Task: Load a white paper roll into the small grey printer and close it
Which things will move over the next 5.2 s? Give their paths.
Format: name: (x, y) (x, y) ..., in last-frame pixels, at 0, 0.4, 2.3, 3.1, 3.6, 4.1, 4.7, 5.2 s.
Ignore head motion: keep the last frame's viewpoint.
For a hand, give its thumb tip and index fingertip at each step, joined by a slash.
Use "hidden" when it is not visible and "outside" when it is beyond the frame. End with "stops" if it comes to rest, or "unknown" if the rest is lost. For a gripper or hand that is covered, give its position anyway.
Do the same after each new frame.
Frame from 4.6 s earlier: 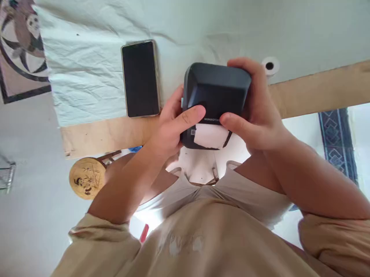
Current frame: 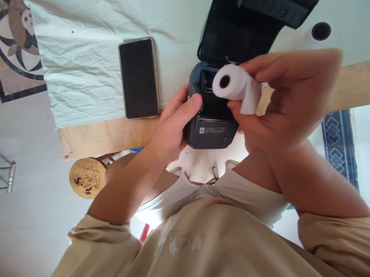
white paper roll with narrow core: (236, 85) (221, 103) (211, 139) (215, 136) (207, 137) (216, 112) (221, 112) (319, 40)
left hand: (199, 90)/(213, 84) (196, 90)/(211, 92) (199, 97)/(204, 82) (184, 83)/(214, 87) (184, 94)/(192, 108) (196, 94)/(210, 93) (203, 97)/(211, 85) unknown
right hand: (231, 108)/(245, 88) (232, 108)/(231, 109) (226, 129)/(239, 57) (233, 121)/(246, 53) (228, 136)/(243, 61) (319, 11)/(297, 12) (233, 113)/(229, 90) (291, 56)/(296, 33)

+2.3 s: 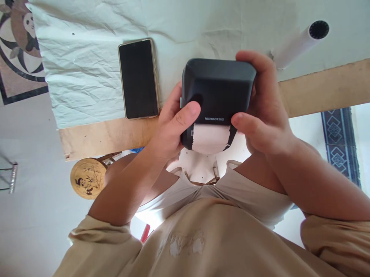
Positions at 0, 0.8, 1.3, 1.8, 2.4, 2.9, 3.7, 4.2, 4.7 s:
white paper roll with wide black core: (301, 45) (301, 45) (301, 45) (301, 45) (301, 45) (302, 37) (302, 32) (350, 23) (321, 60)
white paper roll with narrow core: (210, 138) (214, 135) (206, 136) (215, 110) (220, 110) (317, 37) (265, 64) stops
left hand: (198, 95)/(203, 80) (182, 82)/(213, 86) (183, 94)/(191, 107) (195, 92)/(209, 92) (202, 96)/(209, 83) unknown
right hand: (225, 127)/(237, 56) (232, 120)/(244, 51) (227, 135)/(241, 59) (316, 7)/(294, 9) (232, 112)/(227, 88) (290, 54)/(295, 31) (308, 56)/(303, 9) (322, 44)/outside unknown

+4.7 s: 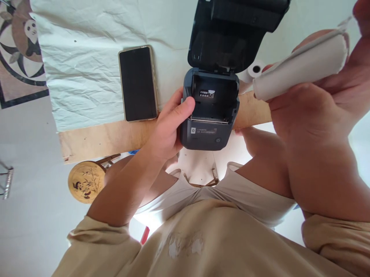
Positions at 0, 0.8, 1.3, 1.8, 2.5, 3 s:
left hand: (193, 92)/(205, 92) (195, 91)/(208, 94) (199, 94)/(204, 90) (200, 103)/(193, 81) (197, 97)/(192, 70) (200, 76)/(198, 68)

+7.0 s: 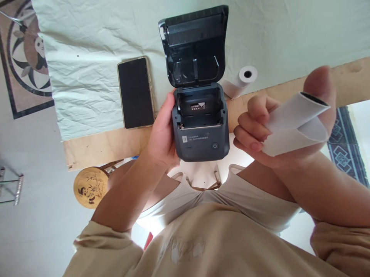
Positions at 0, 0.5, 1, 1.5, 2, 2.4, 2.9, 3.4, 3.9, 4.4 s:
small grey printer: (200, 114) (200, 114) (201, 114) (203, 117) (204, 117) (204, 118) (204, 111) (205, 108) stops
white paper roll with wide black core: (296, 123) (279, 115) (266, 110) (255, 105) (257, 103) (270, 100) (275, 90) (208, 97) (207, 101) (206, 119)

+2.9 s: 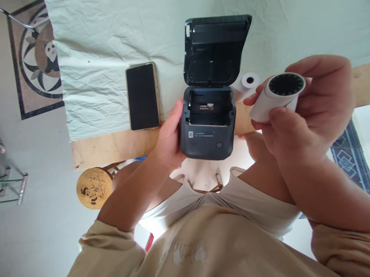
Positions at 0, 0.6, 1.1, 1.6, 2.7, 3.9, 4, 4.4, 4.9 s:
white paper roll with wide black core: (276, 96) (213, 102) (212, 105) (211, 122) (211, 146) (207, 142) (206, 144) (203, 142) (208, 125)
left hand: (182, 98)/(209, 101) (196, 104)/(198, 89) (198, 105)/(199, 90) (205, 117)/(201, 94) (198, 116)/(192, 86) (190, 103)/(203, 98) (181, 97)/(203, 100) (176, 95)/(195, 110) (190, 99)/(209, 102)
right hand: (268, 110)/(288, 73) (223, 111)/(215, 111) (225, 112)/(219, 114) (218, 141)/(220, 134) (224, 129)/(232, 80) (215, 125)/(222, 83) (217, 127)/(226, 84) (223, 135)/(231, 83) (244, 111)/(252, 93)

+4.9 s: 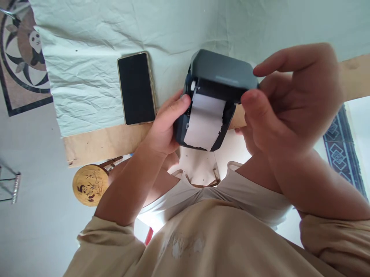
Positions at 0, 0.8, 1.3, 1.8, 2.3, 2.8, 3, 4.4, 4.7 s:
small grey printer: (210, 102) (207, 104) (204, 103) (202, 102) (200, 103) (201, 106) (203, 105) (208, 105) (209, 99)
white paper roll with wide black core: (206, 117) (219, 113) (311, 51) (279, 57) stops
white paper roll with narrow core: (247, 73) (247, 73) (247, 73) (247, 73) (271, 60) (224, 99) (220, 94) (211, 118) (209, 117)
left hand: (187, 88)/(206, 93) (195, 94)/(206, 96) (187, 96)/(202, 103) (182, 93)/(198, 100) (183, 94)/(196, 98) (191, 94)/(200, 96) (191, 94)/(202, 97) (210, 124)/(192, 74) (208, 124)/(188, 73)
right hand: (243, 99)/(252, 81) (227, 123)/(229, 99) (280, 66)/(288, 53) (271, 77)/(302, 23) (261, 76)/(275, 33) (222, 112)/(231, 92) (224, 106)/(229, 100) (239, 99)/(263, 43) (244, 85)/(239, 75)

